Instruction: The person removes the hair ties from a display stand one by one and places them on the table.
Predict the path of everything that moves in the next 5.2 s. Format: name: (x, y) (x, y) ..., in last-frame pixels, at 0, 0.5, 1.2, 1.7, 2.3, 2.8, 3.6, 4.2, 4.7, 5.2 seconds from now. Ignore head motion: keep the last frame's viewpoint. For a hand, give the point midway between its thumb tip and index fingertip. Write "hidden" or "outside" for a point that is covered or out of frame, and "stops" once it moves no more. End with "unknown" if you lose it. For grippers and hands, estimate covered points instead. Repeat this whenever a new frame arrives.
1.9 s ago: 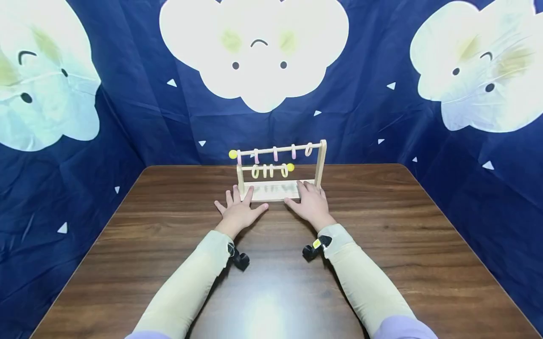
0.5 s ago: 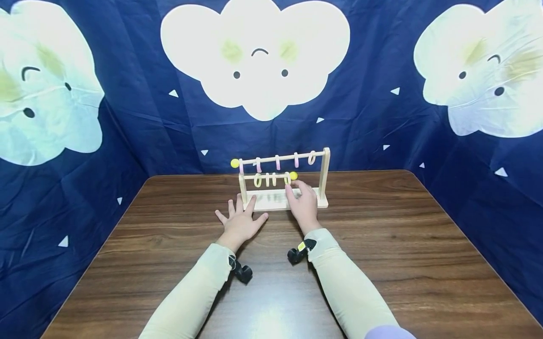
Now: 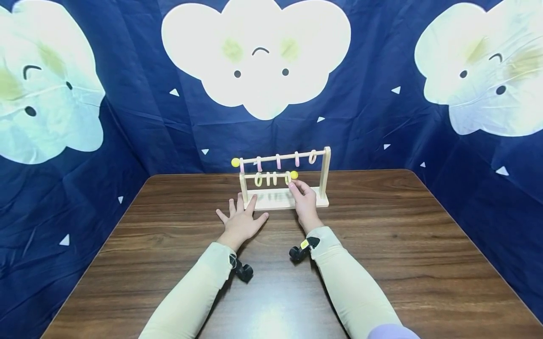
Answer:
pale yellow hair tie: (288, 178) (288, 178) (293, 176) (297, 176) (299, 181) (297, 190) (289, 203) (283, 212) (280, 216) (278, 218)
right hand: (283, 183) (282, 183) (288, 182) (290, 182) (292, 186) (289, 195) (283, 211) (279, 218) (275, 223) (273, 225)

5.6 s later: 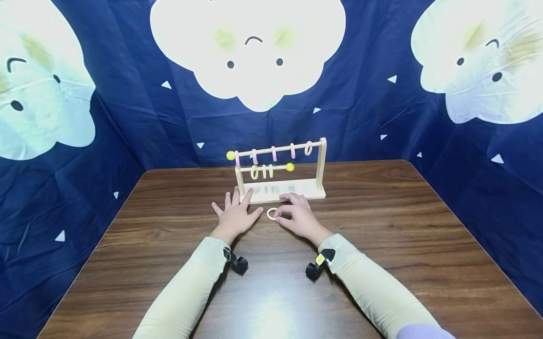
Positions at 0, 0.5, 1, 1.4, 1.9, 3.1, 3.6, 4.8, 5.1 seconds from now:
pale yellow hair tie: (271, 171) (271, 171) (271, 171) (271, 171) (271, 171) (279, 170) (283, 171) (290, 170) (290, 169)
right hand: (268, 219) (267, 218) (272, 191) (269, 185) (266, 179) (271, 176) (276, 177) (286, 175) (287, 175)

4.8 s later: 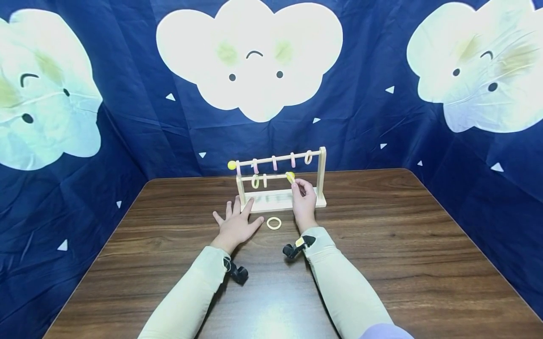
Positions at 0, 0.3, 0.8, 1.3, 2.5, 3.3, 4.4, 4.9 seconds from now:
pale yellow hair tie: (290, 178) (291, 177) (297, 176) (300, 183) (293, 209) (290, 219) stops
right hand: (287, 183) (288, 183) (290, 182) (293, 190) (287, 217) (285, 226) (284, 206) (275, 194)

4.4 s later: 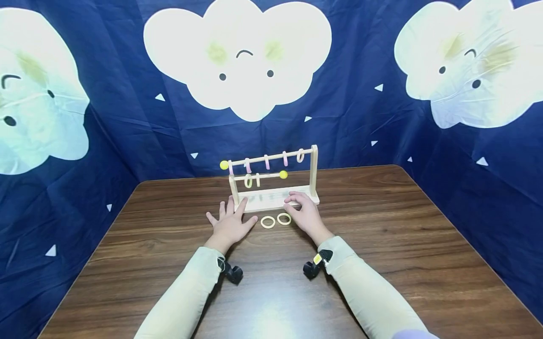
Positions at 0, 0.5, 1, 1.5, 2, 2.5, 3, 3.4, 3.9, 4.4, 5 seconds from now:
pale yellow hair tie: (258, 180) (258, 180) (258, 180) (258, 180) (257, 180) (264, 180) (275, 178) (280, 177) (283, 177) (290, 174) (292, 183)
right hand: (278, 205) (269, 193) (258, 189) (252, 186) (249, 186) (259, 184) (270, 182) (275, 182) (280, 181) (284, 178) (285, 188)

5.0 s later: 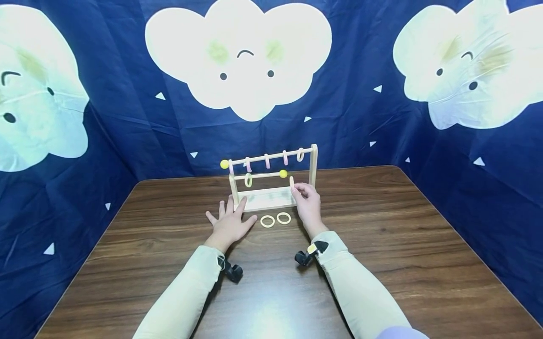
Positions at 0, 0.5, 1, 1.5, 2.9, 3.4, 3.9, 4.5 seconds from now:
pale yellow hair tie: (292, 183) (296, 194) (299, 200) (301, 207) (298, 214) stops
right hand: (285, 187) (289, 197) (291, 205) (295, 214) (292, 221) (292, 223) (291, 220) (271, 201)

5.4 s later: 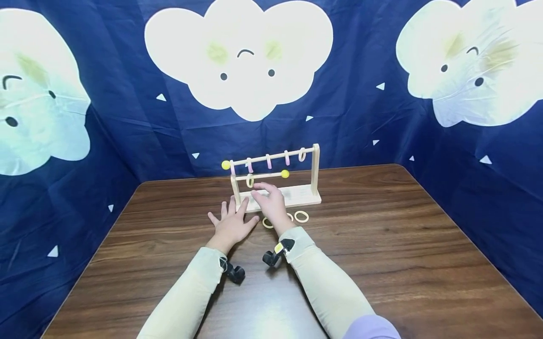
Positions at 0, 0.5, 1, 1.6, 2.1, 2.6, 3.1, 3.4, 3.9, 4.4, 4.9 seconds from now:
pale yellow hair tie: (249, 181) (250, 181) (254, 179) (273, 177) (281, 177) (285, 176) (287, 174) (291, 173) (294, 176) (300, 183) (312, 194)
right hand: (245, 189) (240, 186) (249, 184) (267, 181) (276, 182) (283, 180) (285, 178) (285, 176) (287, 179) (295, 188) (306, 198)

